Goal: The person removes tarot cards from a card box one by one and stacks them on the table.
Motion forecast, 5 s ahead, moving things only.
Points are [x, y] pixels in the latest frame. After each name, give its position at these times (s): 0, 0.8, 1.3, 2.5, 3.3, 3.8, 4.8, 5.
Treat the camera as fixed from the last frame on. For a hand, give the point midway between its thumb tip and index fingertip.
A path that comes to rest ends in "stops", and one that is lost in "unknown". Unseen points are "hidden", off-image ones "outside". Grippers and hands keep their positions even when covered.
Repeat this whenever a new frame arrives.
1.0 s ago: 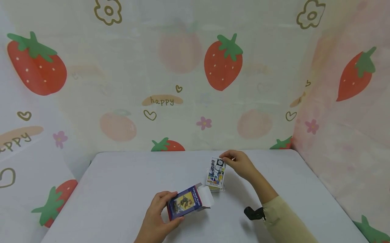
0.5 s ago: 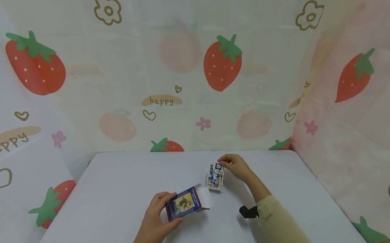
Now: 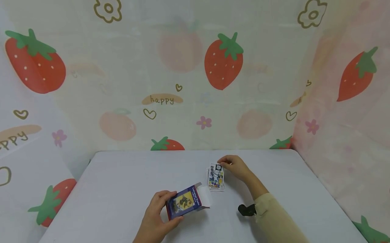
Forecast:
blue tarot card box: [183, 202] [184, 202] [183, 202] [184, 202] [183, 198] [179, 195] [179, 199] [180, 200]
left hand: [180, 199] [180, 199] [180, 198] [180, 198] [180, 194] [174, 191] [175, 194] [176, 195]
right hand: [216, 161] [215, 163] [214, 163] [214, 163] [214, 164] [217, 170] [222, 178] [223, 179]

